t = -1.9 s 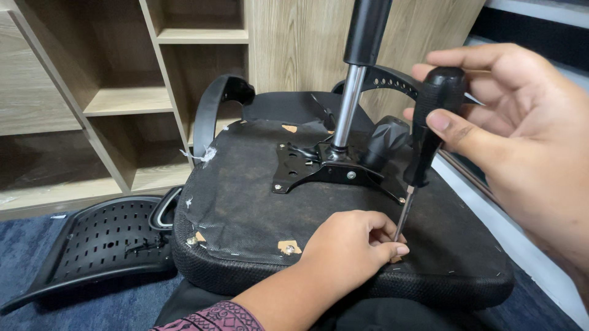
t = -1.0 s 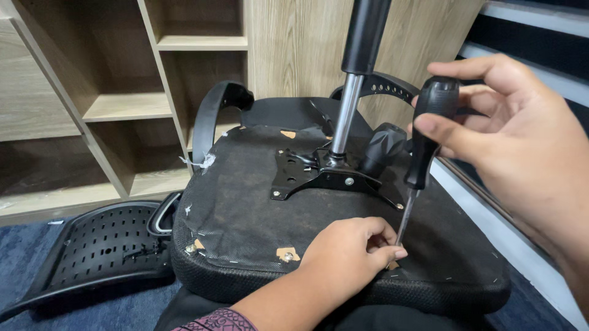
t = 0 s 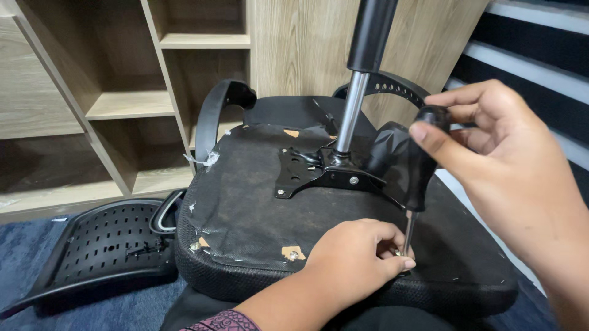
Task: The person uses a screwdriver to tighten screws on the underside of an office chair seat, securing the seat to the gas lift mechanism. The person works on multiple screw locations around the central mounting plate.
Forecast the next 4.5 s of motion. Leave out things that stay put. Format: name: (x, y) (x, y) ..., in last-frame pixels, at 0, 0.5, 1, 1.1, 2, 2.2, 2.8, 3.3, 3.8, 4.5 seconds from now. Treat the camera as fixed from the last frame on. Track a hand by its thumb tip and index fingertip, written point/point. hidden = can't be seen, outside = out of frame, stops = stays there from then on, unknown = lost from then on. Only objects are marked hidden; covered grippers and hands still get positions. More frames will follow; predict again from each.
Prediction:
black-handled screwdriver: (421, 173) (430, 174) (453, 178) (458, 178) (461, 158) (452, 156) (459, 141) (476, 133) (437, 159) (466, 168)
left hand: (408, 267)/(400, 259) (412, 273)/(403, 262) (407, 269)/(407, 260) (412, 269)/(411, 261) (415, 258)/(416, 249) (408, 254)/(412, 254) (402, 264)/(412, 258) (407, 262)/(406, 257) (410, 263)/(410, 259) (406, 260)/(404, 244)
right hand: (416, 136)/(433, 108) (410, 183)/(456, 101) (433, 176)/(493, 118) (438, 173)/(500, 116) (447, 166)/(505, 84) (434, 164)/(499, 72) (436, 150)/(502, 54) (451, 145)/(522, 46) (429, 181)/(452, 90) (456, 166)/(511, 112)

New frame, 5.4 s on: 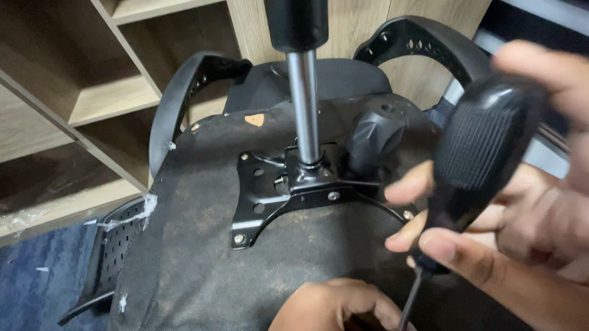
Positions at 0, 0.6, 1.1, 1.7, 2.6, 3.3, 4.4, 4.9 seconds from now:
black-handled screwdriver: (456, 202) (431, 203) (434, 214) (492, 255) (491, 317) (488, 282) (542, 304) (537, 308)
left hand: outside/(394, 328) (377, 314)/(382, 314) (380, 323)/(387, 320) outside outside outside outside outside
right hand: (444, 230)/(502, 83) (450, 162)/(460, 88) (461, 144)/(439, 93) (509, 227)/(502, 108) (531, 284)/(508, 109) (541, 236)/(538, 86) outside outside

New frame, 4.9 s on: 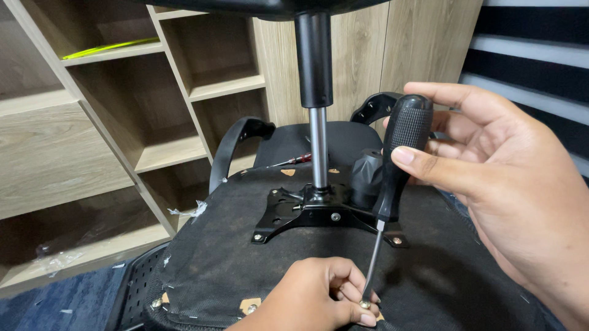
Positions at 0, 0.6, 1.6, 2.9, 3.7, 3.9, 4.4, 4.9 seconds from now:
black-handled screwdriver: (392, 184) (395, 183) (376, 189) (364, 214) (388, 174) (385, 183) stops
left hand: (364, 312)/(364, 303) (367, 308)/(363, 303) (373, 300)/(367, 299) (373, 321)/(377, 313) (368, 310)/(368, 288) (370, 312)/(364, 299) (373, 313)/(357, 301) (374, 314)/(356, 301)
right hand: (404, 154)/(401, 96) (405, 154)/(412, 95) (375, 168)/(370, 84) (343, 164)/(351, 143) (394, 128)/(410, 63) (387, 137)/(400, 77) (387, 138)/(404, 79) (389, 142)/(402, 86)

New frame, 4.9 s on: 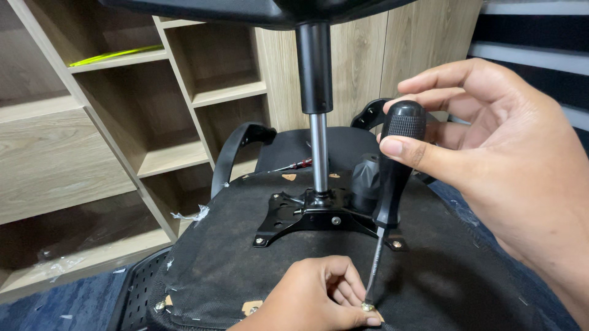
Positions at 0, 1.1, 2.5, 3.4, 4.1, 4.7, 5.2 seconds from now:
black-handled screwdriver: (390, 190) (374, 197) (377, 196) (373, 196) (378, 198) (378, 192) (368, 193)
left hand: (377, 317)/(359, 304) (372, 293)/(372, 279) (379, 276)/(375, 261) (382, 279)/(373, 278) (373, 276)/(379, 264) (376, 315)/(369, 299) (368, 296)/(366, 297)
right hand: (391, 147)/(402, 93) (382, 144)/(377, 113) (375, 130)/(361, 120) (375, 130)/(365, 116) (367, 136)/(367, 117) (397, 117)/(381, 100) (396, 121)/(374, 102)

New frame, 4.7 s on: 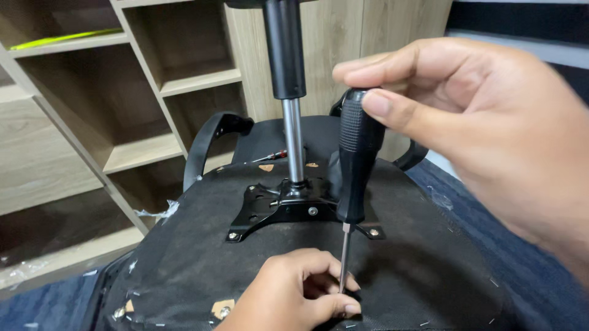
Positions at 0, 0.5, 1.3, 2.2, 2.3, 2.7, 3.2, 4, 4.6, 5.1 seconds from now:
black-handled screwdriver: (354, 182) (342, 183) (337, 188) (339, 187) (335, 187) (330, 194) (317, 188) (316, 188) (331, 186) (334, 182)
brass-coloured screw: (338, 309) (332, 311) hidden (325, 312) (323, 314) (317, 319) (303, 311) (299, 311) (299, 310) (304, 309)
left hand: (355, 309)/(348, 293) (347, 290)/(345, 291) (359, 298)/(348, 300) (349, 269)/(343, 239) (337, 228)/(315, 188) (358, 189)/(323, 164) (331, 168)/(331, 149) (329, 187)/(322, 161) (356, 214)/(341, 185) (353, 202)/(344, 181)
right hand: (373, 99)/(357, 81) (372, 103)/(348, 82) (352, 110)/(340, 93) (348, 104)/(330, 91) (353, 98)/(323, 87) (316, 120)/(311, 104) (309, 121)/(295, 90) (332, 101)/(314, 86) (317, 111)/(321, 84) (329, 108)/(322, 87)

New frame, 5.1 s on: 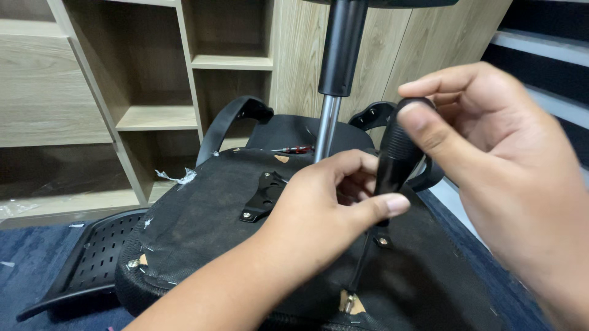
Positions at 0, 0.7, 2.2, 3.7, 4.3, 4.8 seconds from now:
brass-coloured screw: (349, 302) (353, 304) (347, 305) (343, 304) (362, 296) (364, 296)
left hand: (400, 209)/(386, 187) (415, 208)/(373, 160) (399, 193)/(382, 164) (403, 212)/(384, 181) (395, 189)/(391, 154) (400, 195)/(387, 151)
right hand: (416, 114)/(406, 93) (409, 129)/(415, 94) (415, 130)/(398, 102) (393, 142)/(407, 98) (434, 128)/(416, 101) (422, 122)/(424, 93)

